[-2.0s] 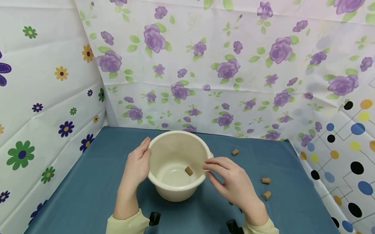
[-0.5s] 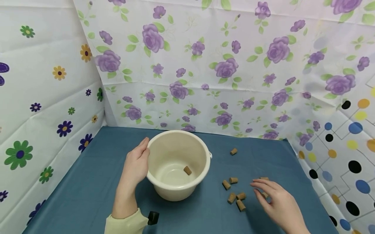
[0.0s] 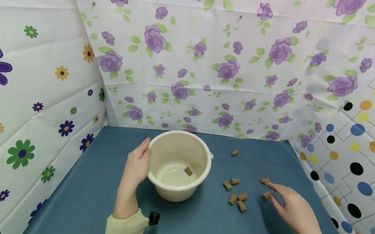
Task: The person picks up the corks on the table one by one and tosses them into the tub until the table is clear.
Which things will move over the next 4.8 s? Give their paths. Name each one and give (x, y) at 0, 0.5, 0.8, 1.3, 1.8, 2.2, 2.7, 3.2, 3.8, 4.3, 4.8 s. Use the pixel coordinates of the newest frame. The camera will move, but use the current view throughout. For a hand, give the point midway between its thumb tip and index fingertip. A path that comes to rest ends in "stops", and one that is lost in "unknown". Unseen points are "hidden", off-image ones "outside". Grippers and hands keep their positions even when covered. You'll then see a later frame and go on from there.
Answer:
right hand: (261, 189) (262, 193) (260, 194) (260, 195) (257, 197) (257, 196) (261, 194) (260, 196) stops

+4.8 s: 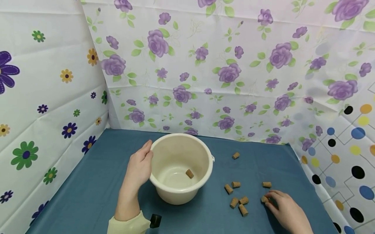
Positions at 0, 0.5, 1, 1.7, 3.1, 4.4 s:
brown cork: (265, 199) (263, 197) (262, 195) (252, 184) (239, 170) (223, 164)
right hand: (259, 200) (257, 198) (256, 194) (246, 183) (236, 170) (220, 164)

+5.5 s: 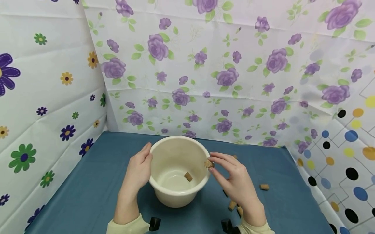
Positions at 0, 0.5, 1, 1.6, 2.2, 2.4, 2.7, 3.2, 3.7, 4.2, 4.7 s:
brown cork: (209, 164) (201, 162) (194, 166) (192, 166) (191, 167) (190, 167) (189, 168) (184, 172) stops
right hand: (206, 163) (199, 162) (191, 165) stops

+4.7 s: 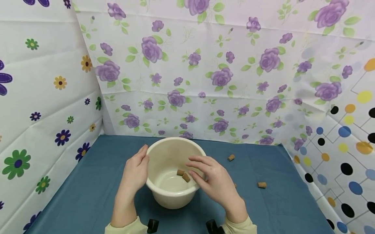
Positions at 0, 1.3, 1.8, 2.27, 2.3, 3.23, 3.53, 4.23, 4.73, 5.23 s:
right hand: (185, 168) (234, 179) (241, 193) (240, 205) (239, 206) (237, 212) (236, 213) (236, 215) (237, 216) (239, 217)

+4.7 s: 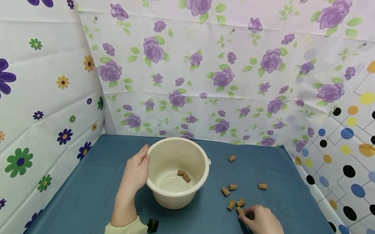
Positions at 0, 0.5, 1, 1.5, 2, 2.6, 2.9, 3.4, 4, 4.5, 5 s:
brown cork: (241, 212) (243, 213) (244, 210) (241, 207) (241, 207) (241, 198) (236, 188) (225, 174) (217, 166) (206, 164) (198, 165)
right hand: (238, 218) (240, 218) (241, 216) (239, 213) (238, 211) (235, 201) (231, 190) (221, 176) (214, 167) (203, 165) (195, 166)

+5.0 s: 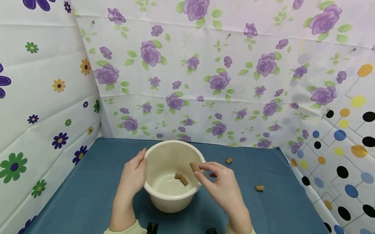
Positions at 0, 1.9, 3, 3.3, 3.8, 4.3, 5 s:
brown cork: (195, 168) (191, 169) (190, 169) (188, 170) (185, 171) (184, 172) hidden
right hand: (193, 168) (189, 171) (188, 171) (186, 171) (185, 172) (184, 173) (181, 174)

